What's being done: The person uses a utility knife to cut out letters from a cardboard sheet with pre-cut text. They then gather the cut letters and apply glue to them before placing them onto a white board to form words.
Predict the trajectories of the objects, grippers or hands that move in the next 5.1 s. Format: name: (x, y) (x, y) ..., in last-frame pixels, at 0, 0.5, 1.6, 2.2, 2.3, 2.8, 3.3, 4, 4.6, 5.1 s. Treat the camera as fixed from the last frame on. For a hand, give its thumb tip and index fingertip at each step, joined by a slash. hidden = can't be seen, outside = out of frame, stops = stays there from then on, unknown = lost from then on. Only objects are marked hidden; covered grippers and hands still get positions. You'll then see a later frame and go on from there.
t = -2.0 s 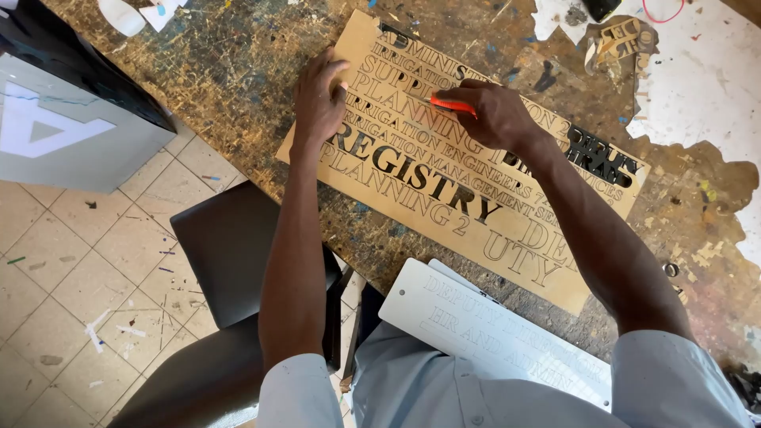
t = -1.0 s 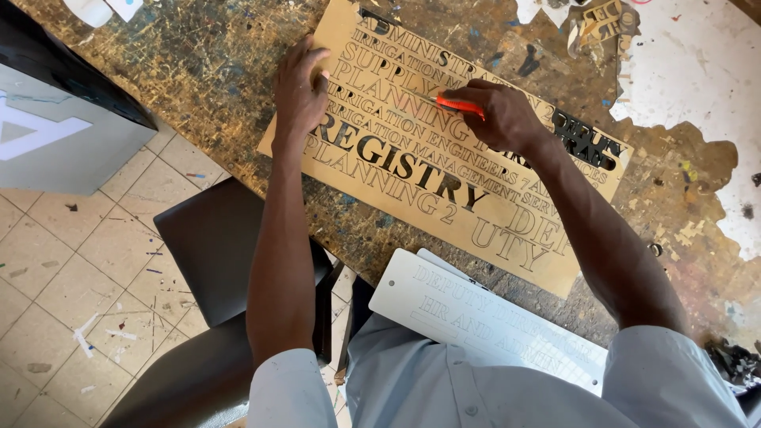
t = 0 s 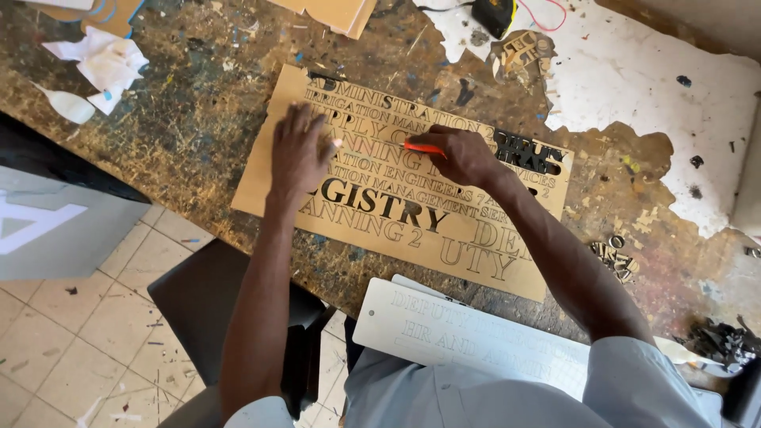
orange utility knife: (424, 149) (433, 152) (467, 160) (485, 163) (487, 164) (502, 168) (508, 169) (522, 173) (534, 178) (521, 183)
right hand: (429, 153)/(404, 140) (439, 156)/(413, 145) (473, 165)/(448, 153) (484, 168)/(461, 154) (487, 169)/(465, 156) (500, 173)/(479, 159) (511, 172)/(489, 160) (520, 176)/(498, 164) (537, 181)/(513, 168) (518, 204)/(516, 164)

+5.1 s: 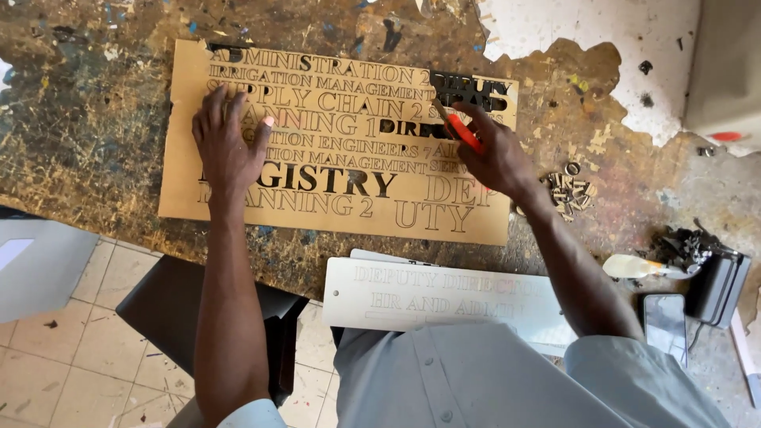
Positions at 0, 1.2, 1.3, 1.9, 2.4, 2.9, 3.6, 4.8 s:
orange utility knife: (464, 132) (437, 139) (436, 143) (435, 149) (433, 167) (400, 156) (241, 79) (275, 81)
left hand: (270, 121)/(247, 95) (267, 111)/(243, 85) (267, 109)/(243, 83) (266, 109)/(243, 82) (266, 114)/(238, 84) (264, 114)/(205, 86) (245, 113)/(181, 93) (246, 116)/(198, 98)
right hand: (465, 155)/(455, 112) (442, 141)/(430, 129) (439, 145)/(426, 128) (434, 150)/(424, 134) (431, 168)/(425, 143) (389, 161)/(388, 129) (253, 80)/(233, 65) (282, 77)/(264, 75)

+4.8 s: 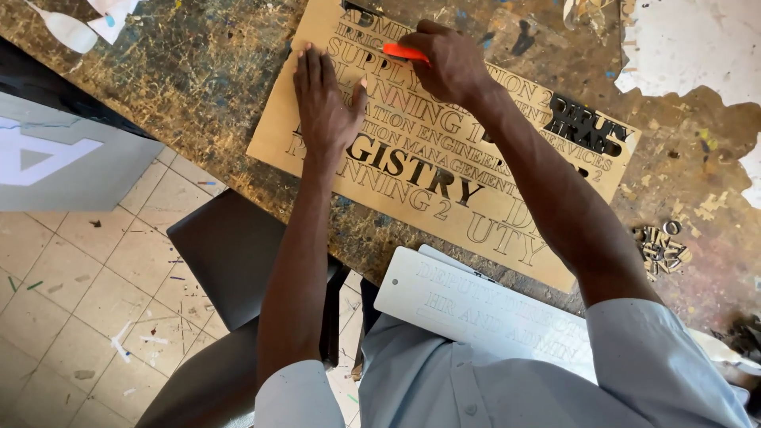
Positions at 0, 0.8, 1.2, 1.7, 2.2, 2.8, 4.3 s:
orange utility knife: (405, 52) (460, 74) (482, 84) (516, 101) (547, 112) (587, 134) (563, 134)
right hand: (414, 50)/(396, 44) (468, 73)/(450, 66) (487, 85)/(473, 75) (520, 101)/(504, 87) (551, 111)/(534, 99) (591, 135)/(576, 114) (563, 141)/(562, 118)

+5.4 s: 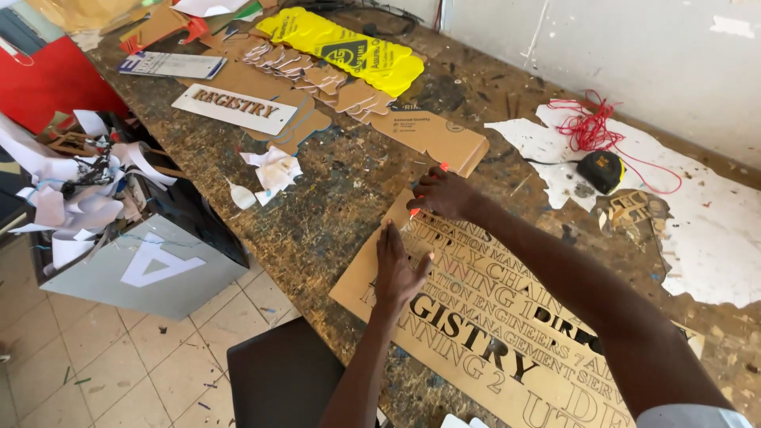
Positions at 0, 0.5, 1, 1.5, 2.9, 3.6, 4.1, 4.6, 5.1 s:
orange utility knife: (427, 194) (440, 180) (448, 195) (610, 355) (606, 367) (601, 361) stops
left hand: (432, 255)/(394, 223) (432, 252)/(395, 221) (436, 252)/(400, 220) (448, 258)/(437, 230) (568, 327)/(578, 311) (571, 326)/(580, 312) (568, 327)/(582, 310) (570, 326)/(577, 319) (569, 329)/(580, 322)
right hand: (432, 208)/(414, 205) (437, 192)/(433, 191) (459, 202)/(437, 192) (601, 362)/(592, 329) (604, 373)/(593, 343) (601, 367)/(595, 339) (601, 368)/(598, 339) (601, 368)/(594, 340) (597, 362)/(594, 338)

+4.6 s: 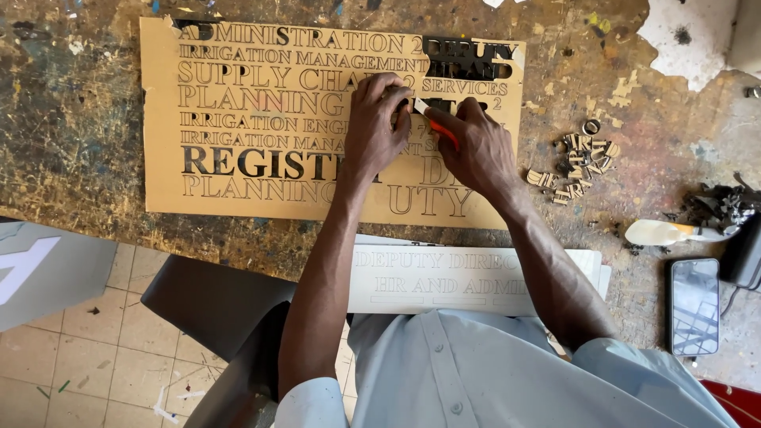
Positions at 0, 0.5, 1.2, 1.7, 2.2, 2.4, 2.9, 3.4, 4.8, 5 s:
orange utility knife: (442, 130) (442, 128) (441, 125) (452, 123) (474, 108) (475, 109) (468, 116) (458, 116) (302, 150) (301, 150)
brown paper strip with letter cut-outs: (298, 77) (298, 77) (298, 77) (305, 80) (303, 81) (330, 78) (338, 66) (215, 41) (151, 117) (147, 148)
left hand: (407, 107)/(410, 95) (407, 110)/(413, 97) (404, 95)/(411, 90) (403, 86)/(407, 89) (397, 77)/(400, 79) (369, 68)/(371, 67) (329, 71)/(326, 69) (174, 47)/(162, 39) (89, 169)/(100, 163) (58, 187)/(75, 186)
right hand: (444, 134)/(430, 109) (439, 130)/(429, 107) (442, 130)/(429, 101) (442, 130)/(452, 93) (460, 110)/(486, 73) (461, 112)/(485, 73) (457, 120)/(465, 94) (439, 134)/(457, 94) (288, 124)/(283, 109) (286, 126)/(281, 111)

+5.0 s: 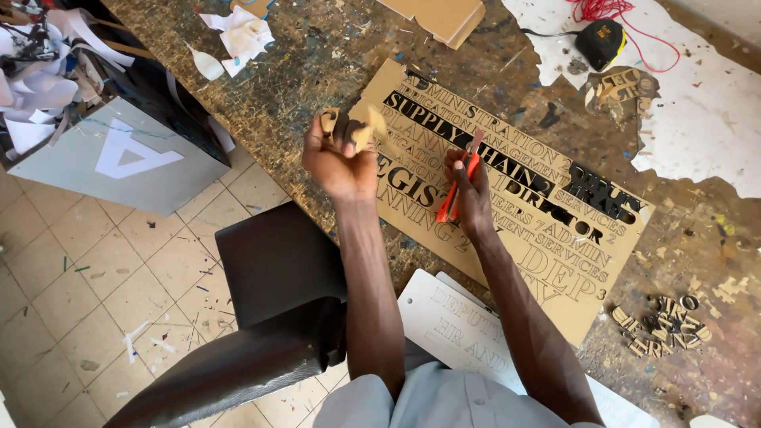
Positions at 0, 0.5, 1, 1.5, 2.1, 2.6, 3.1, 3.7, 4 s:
orange utility knife: (461, 181) (458, 210) (655, 211) (691, 209) (687, 228) stops
brown sheet with pre-cut text: (482, 199) (482, 199) (482, 199) (482, 199) (482, 199) (487, 195) (501, 209) stops
brown paper strip with letter cut-outs: (366, 125) (431, 222) (573, 175) (725, 125) stops
left hand: (315, 116)/(326, 121) (361, 148)/(370, 154) (394, 152)/(402, 150) (468, 178)/(468, 177) (434, 124)/(428, 111) (383, 92)/(357, 100) (403, 110)/(385, 105) (399, 111)/(384, 112) (392, 114)/(383, 104)
right hand: (457, 161)/(454, 151) (445, 201)/(440, 185) (684, 193)/(688, 177) (665, 208)/(728, 196) (450, 198)/(447, 170) (446, 178)/(459, 155) (423, 139)/(429, 121) (425, 137)/(431, 130) (431, 132)/(431, 126)

